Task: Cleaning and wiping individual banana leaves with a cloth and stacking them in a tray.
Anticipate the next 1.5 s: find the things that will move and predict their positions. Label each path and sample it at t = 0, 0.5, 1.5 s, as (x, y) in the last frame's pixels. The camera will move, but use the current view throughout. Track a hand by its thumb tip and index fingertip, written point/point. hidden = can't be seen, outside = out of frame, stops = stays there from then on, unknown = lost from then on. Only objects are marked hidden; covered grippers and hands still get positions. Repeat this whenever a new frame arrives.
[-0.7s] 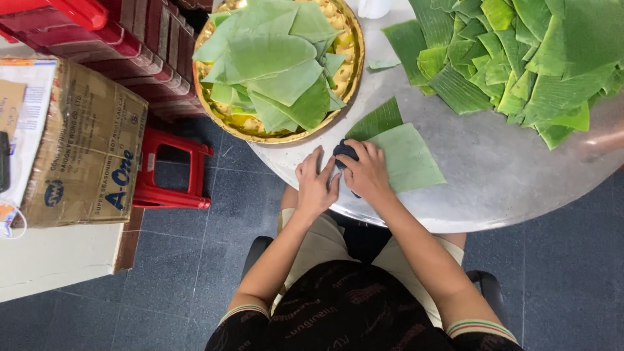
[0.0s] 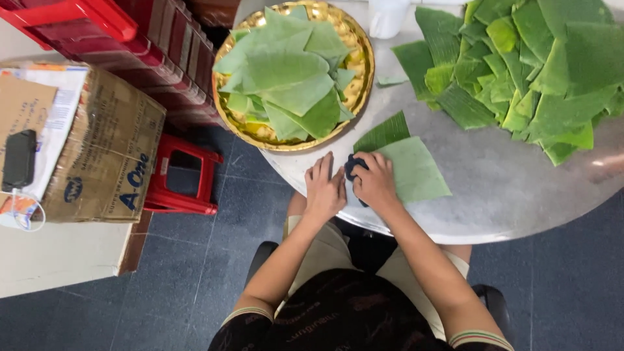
dark blue cloth: (357, 172) (369, 187) (365, 164)
left hand: (342, 181)/(343, 169) (347, 181)/(343, 169) (369, 206)/(340, 168)
right hand: (359, 176)/(356, 176) (371, 192)/(367, 194) (357, 174)/(348, 167)

